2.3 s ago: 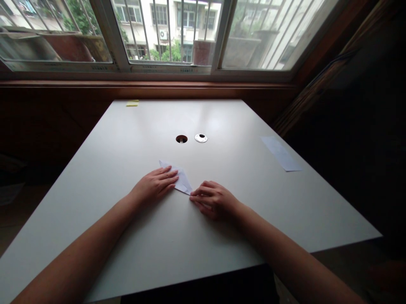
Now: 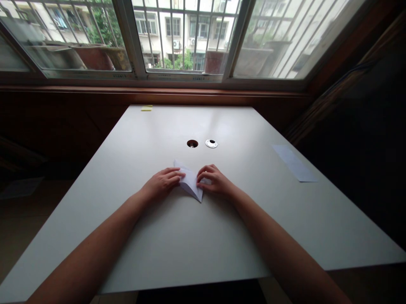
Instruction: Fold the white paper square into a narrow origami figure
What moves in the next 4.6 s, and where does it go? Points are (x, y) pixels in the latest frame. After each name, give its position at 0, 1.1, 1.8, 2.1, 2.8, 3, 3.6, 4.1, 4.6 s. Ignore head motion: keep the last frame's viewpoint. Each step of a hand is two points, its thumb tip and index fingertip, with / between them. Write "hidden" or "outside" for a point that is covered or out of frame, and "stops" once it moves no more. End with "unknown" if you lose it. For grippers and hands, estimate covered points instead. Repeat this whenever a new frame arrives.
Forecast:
folded white origami paper: (189, 182) (184, 175) (189, 182) (186, 178) (182, 195) (181, 193) (187, 186) stops
left hand: (180, 183)/(182, 184) (185, 189)/(191, 186) (187, 194)/(194, 181) (186, 187)/(187, 166) (178, 176)/(182, 170) (175, 172)/(179, 166) (185, 181)/(184, 179) (182, 174)/(180, 179) (181, 174)/(180, 178)
right hand: (198, 186)/(198, 184) (202, 177)/(198, 173) (202, 176)/(202, 178) (203, 174)/(203, 176) (198, 187)/(194, 183) (197, 193)/(193, 186) (205, 172)/(202, 170) (207, 175)/(201, 169) (206, 175)/(200, 169)

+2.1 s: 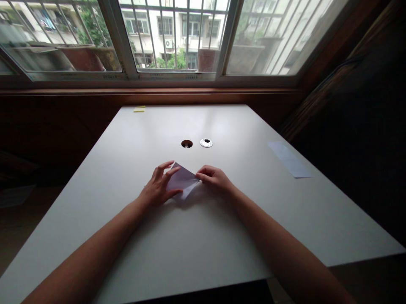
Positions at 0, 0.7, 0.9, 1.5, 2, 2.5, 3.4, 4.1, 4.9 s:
folded white origami paper: (180, 181) (177, 198) (175, 196) (181, 190) (179, 187) (180, 187) (180, 187) (180, 187) (178, 183)
left hand: (180, 190)/(180, 168) (171, 178)/(176, 173) (168, 175)/(173, 169) (178, 184)/(178, 181) (175, 177)/(173, 182) (174, 177)/(174, 181) (174, 178)/(172, 183) (175, 178)/(173, 183) (170, 177)/(169, 180)
right hand: (197, 175)/(197, 178) (192, 189)/(188, 185) (191, 196)/(188, 188) (199, 173)/(196, 172) (201, 176)/(195, 170) (200, 177)/(194, 171) (200, 178)/(194, 176) (201, 178)/(194, 177) (199, 179)/(193, 173)

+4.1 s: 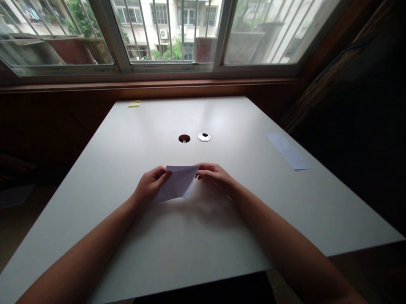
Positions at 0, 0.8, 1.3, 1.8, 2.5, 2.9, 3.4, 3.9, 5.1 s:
folded white origami paper: (176, 182) (174, 178) (174, 176) stops
right hand: (198, 173)/(191, 171) (196, 173)/(190, 168) (191, 175)/(192, 179) (190, 174)/(193, 176) (190, 172)/(192, 176) (188, 174)/(198, 169) (186, 176)/(192, 170) (186, 177)/(192, 169) (191, 172)/(194, 175)

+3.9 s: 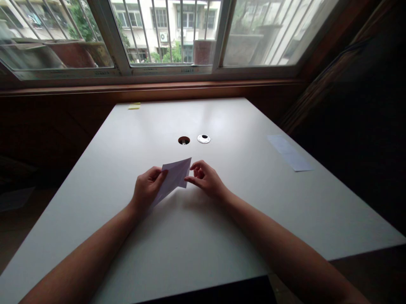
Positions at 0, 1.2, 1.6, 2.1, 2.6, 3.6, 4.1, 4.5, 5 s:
folded white origami paper: (174, 177) (176, 178) (178, 177) (177, 180) (176, 186) (185, 177) (183, 176) stops
left hand: (167, 173)/(167, 177) (168, 171)/(168, 176) (169, 172)/(168, 171) (170, 174)/(169, 166) (170, 178)/(177, 169) (172, 184)/(176, 176) (172, 185)/(178, 175) (173, 186)/(177, 176) (171, 186)/(171, 171)
right hand: (185, 180)/(191, 171) (191, 174)/(194, 178) (192, 173)/(194, 177) (190, 177)/(188, 175) (189, 189)/(177, 182) (198, 178)/(193, 178) (194, 184)/(182, 174) (192, 187)/(178, 177) (192, 187)/(177, 177)

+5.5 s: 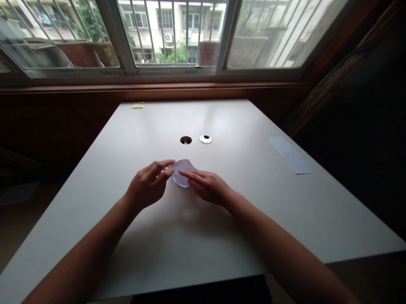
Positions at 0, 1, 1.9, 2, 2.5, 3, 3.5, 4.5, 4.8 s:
folded white origami paper: (182, 173) (180, 166) (175, 165) (175, 166) (173, 171) (172, 173) (181, 179) (188, 176) (186, 174)
left hand: (162, 177)/(176, 173) (161, 156)/(164, 154) (161, 161)/(163, 154) (160, 164)/(162, 156) (160, 170)/(158, 163) (156, 169)/(159, 164) (173, 165)/(178, 163) (172, 178)/(174, 176) (170, 176)/(172, 175)
right hand: (194, 184)/(180, 173) (199, 175)/(200, 175) (195, 178)/(190, 170) (195, 180)/(190, 167) (195, 183)/(192, 173) (191, 186)/(188, 173) (192, 189)/(188, 173) (202, 171)/(197, 169) (200, 171)/(195, 168)

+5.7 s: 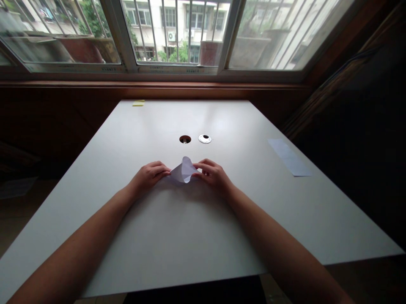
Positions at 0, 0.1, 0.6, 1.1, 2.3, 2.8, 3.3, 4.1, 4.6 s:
folded white origami paper: (183, 172) (183, 171) (182, 170) (181, 173) (181, 173) (181, 170) (179, 165) (191, 175) (191, 178)
left hand: (169, 174)/(172, 173) (170, 173)/(174, 173) (171, 173)/(172, 174) (175, 168)/(174, 148) (177, 163)/(177, 158) (175, 164)/(179, 157) (172, 155)/(175, 156) (183, 165)/(184, 164) (188, 168)/(190, 163)
right hand: (194, 176)/(192, 167) (195, 173)/(193, 166) (192, 175)/(191, 172) (190, 178)/(188, 172) (190, 180)/(185, 166) (186, 184)/(185, 168) (186, 181)/(186, 165) (203, 170)/(197, 168) (203, 171)/(197, 172)

